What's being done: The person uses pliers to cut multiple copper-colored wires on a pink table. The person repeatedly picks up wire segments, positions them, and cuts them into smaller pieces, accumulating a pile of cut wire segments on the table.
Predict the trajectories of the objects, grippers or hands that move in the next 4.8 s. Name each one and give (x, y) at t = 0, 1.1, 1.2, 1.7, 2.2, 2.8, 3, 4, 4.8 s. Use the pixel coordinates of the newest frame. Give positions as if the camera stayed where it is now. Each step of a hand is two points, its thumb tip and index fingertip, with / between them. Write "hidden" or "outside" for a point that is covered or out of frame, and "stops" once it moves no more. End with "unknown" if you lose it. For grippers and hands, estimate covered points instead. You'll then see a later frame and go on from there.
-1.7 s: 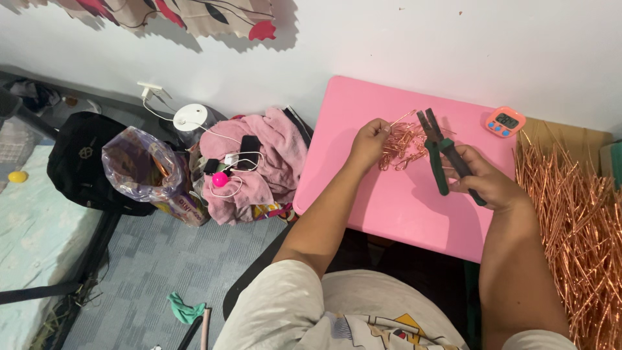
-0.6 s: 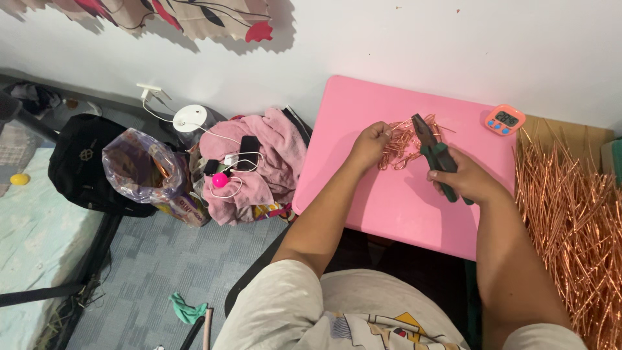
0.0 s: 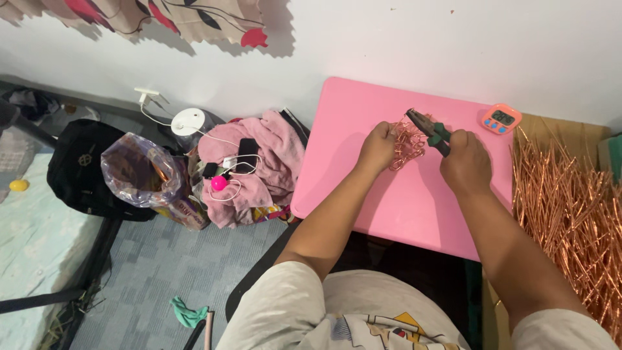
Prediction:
green-handled pliers: (434, 134) (431, 139) (433, 142) (435, 139) (432, 152) (426, 156) (427, 152) (433, 138) (430, 144)
copper wire piece: (400, 121) (397, 126) (399, 129) (402, 127) (394, 131) (395, 132) (396, 130) (400, 122) (401, 126)
right hand: (452, 147)/(454, 142) (430, 163)/(439, 154) (431, 165)/(441, 155) (432, 160)/(442, 156) (439, 175)/(426, 176) (437, 179)/(422, 182) (434, 172)/(427, 174) (432, 154)/(443, 151) (431, 172)/(435, 164)

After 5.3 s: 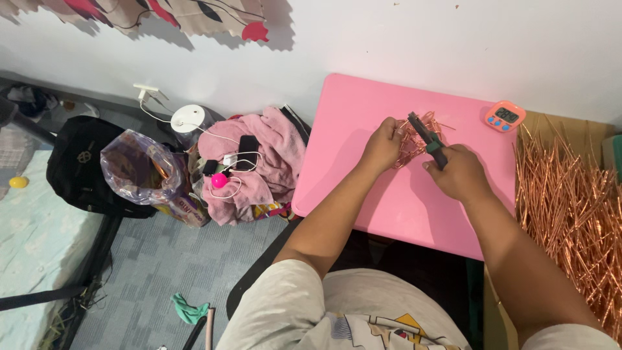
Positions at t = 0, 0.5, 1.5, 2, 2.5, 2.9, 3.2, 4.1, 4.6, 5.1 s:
green-handled pliers: (432, 144) (430, 143) (418, 157) (415, 159) (410, 168) (430, 157) (440, 148) (442, 148) (447, 143) (447, 141)
copper wire piece: (402, 123) (397, 122) (398, 126) (394, 128) (384, 135) (401, 124) (405, 121) (411, 121) (415, 121) (416, 124)
left hand: (402, 129)/(401, 132) (389, 128)/(392, 136) (393, 127)/(401, 127) (390, 131)/(400, 131) (381, 140)/(384, 141) (395, 127)/(395, 132) (398, 127)/(404, 126) (408, 123)/(414, 124) (411, 125)/(417, 125) (415, 129)/(422, 132)
right hand: (426, 166)/(437, 163) (430, 170)/(430, 158) (437, 172)/(421, 182) (436, 175)/(430, 187) (420, 195)/(414, 187) (434, 180)/(429, 172) (440, 169)/(443, 165) (442, 162)/(452, 164) (443, 168)/(451, 163) (441, 168)/(462, 140)

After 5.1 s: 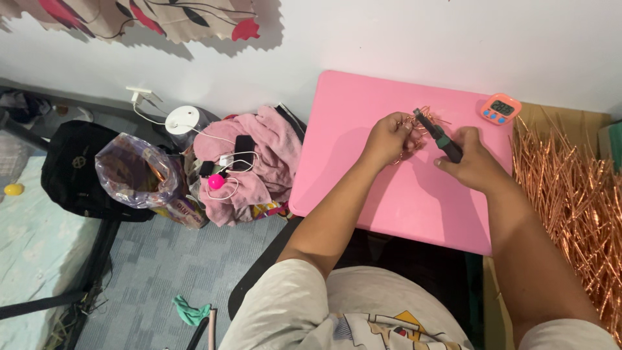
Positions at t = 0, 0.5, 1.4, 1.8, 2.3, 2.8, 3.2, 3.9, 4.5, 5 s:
green-handled pliers: (439, 137) (436, 138) (465, 153) (491, 159) (478, 157) stops
copper wire piece: (409, 120) (407, 121) (393, 117) hidden hidden hidden hidden hidden hidden hidden
copper wire piece: hidden hidden hidden hidden hidden hidden (554, 142) (509, 136) (470, 127) (447, 136)
left hand: (409, 124)/(415, 127) (411, 126)/(417, 125) (395, 125)/(391, 122) (447, 147)/(448, 133) (512, 182)/(524, 169) (513, 181)/(521, 170) (518, 178)/(522, 165) (491, 116)/(492, 122) (435, 109)/(428, 104) (450, 137)/(437, 139)
right hand: (435, 163)/(456, 134) (438, 156)/(447, 144) (452, 175)/(478, 153) (477, 172)/(495, 158) (538, 178)/(541, 177) (546, 175)/(553, 167) (553, 153)/(561, 153) (528, 171)/(525, 179) (506, 153)/(502, 154) (464, 140)/(467, 144)

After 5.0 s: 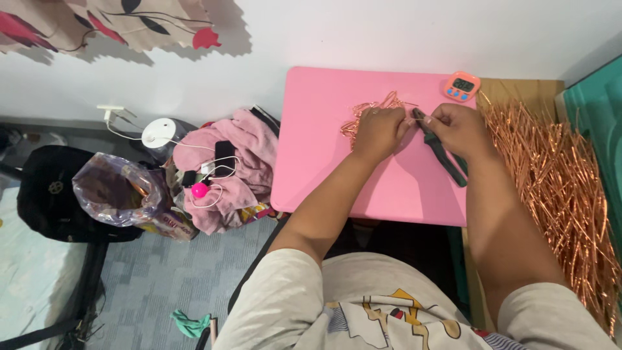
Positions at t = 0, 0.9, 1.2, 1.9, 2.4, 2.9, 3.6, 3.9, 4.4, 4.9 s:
green-handled pliers: (432, 139) (432, 139) (432, 139) (432, 139) (432, 139) (432, 139) (433, 136) (435, 125) (400, 116) (388, 115)
copper wire piece: (411, 120) (380, 92) (383, 91) (393, 108) (397, 113) (398, 116) (363, 112) (365, 110) (375, 101) (369, 96)
left hand: (413, 119)/(402, 123) (387, 88)/(385, 98) (391, 94)/(382, 94) (395, 111)/(397, 102) (404, 120)/(404, 124) (400, 123)/(406, 127) (367, 112)/(369, 120) (367, 109)/(368, 114) (384, 108)/(379, 115) (385, 109)/(383, 105)
right hand: (428, 121)/(432, 125) (392, 103)/(387, 94) (396, 109)/(389, 106) (396, 104)/(387, 104) (402, 103)/(390, 108) (409, 110)/(397, 111) (423, 165)/(449, 127) (432, 144)/(443, 145) (401, 144)/(397, 124) (389, 148)/(395, 141)

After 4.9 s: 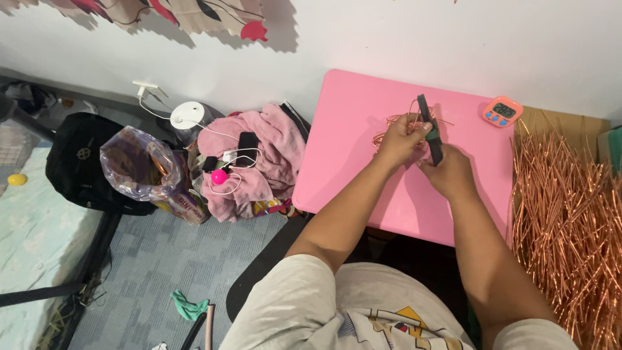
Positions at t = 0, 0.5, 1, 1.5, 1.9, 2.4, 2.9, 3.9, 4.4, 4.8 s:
green-handled pliers: (431, 132) (440, 138) (442, 142) (444, 140) (447, 138) (444, 140) (435, 140) (445, 142) (453, 144) (453, 141)
copper wire piece: (413, 110) (412, 116) (413, 120) (416, 119) (419, 116) (417, 119) (409, 122) (412, 127) stops
left hand: (429, 126)/(427, 121) (415, 125)/(417, 129) (417, 129)/(416, 137) (422, 123)/(423, 137) (417, 122)/(418, 135) (418, 122)/(418, 135) (407, 121)/(416, 131) (411, 131)/(415, 142) (408, 140)/(410, 153) (410, 141)/(411, 151)
right hand: (425, 165)/(432, 159) (449, 178)/(440, 141) (459, 179)/(444, 147) (444, 170)/(455, 148) (440, 167)/(445, 137) (441, 165)/(444, 139) (431, 162)/(436, 145) (442, 168)/(448, 154) (452, 171)/(455, 157) (459, 163)/(457, 149)

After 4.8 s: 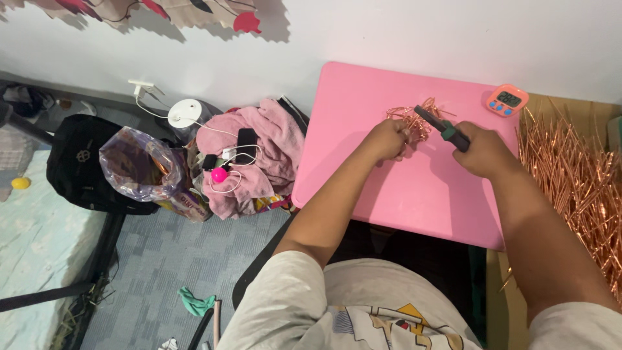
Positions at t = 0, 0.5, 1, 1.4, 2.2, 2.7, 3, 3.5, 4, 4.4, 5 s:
green-handled pliers: (447, 131) (442, 128) (441, 141) (433, 142) (430, 138) (438, 125) (439, 122) (439, 131) (434, 133) stops
left hand: (407, 132)/(409, 142) (408, 130)/(414, 138) (400, 121)/(404, 127) (400, 123)/(405, 130) (397, 121)/(400, 129) (395, 122)/(400, 129) (394, 121)/(401, 127) (393, 126)/(400, 131) (399, 130)/(405, 130) (399, 127)/(406, 125) (401, 127)/(408, 130)
right hand: (458, 153)/(456, 138) (463, 145)/(462, 117) (456, 174)/(442, 165) (442, 172)/(433, 165) (431, 162)/(434, 153) (447, 140)/(455, 132) (448, 137)/(454, 133) (446, 159)/(449, 150) (452, 169)/(437, 146) (447, 164)/(453, 141) (441, 160)/(441, 130)

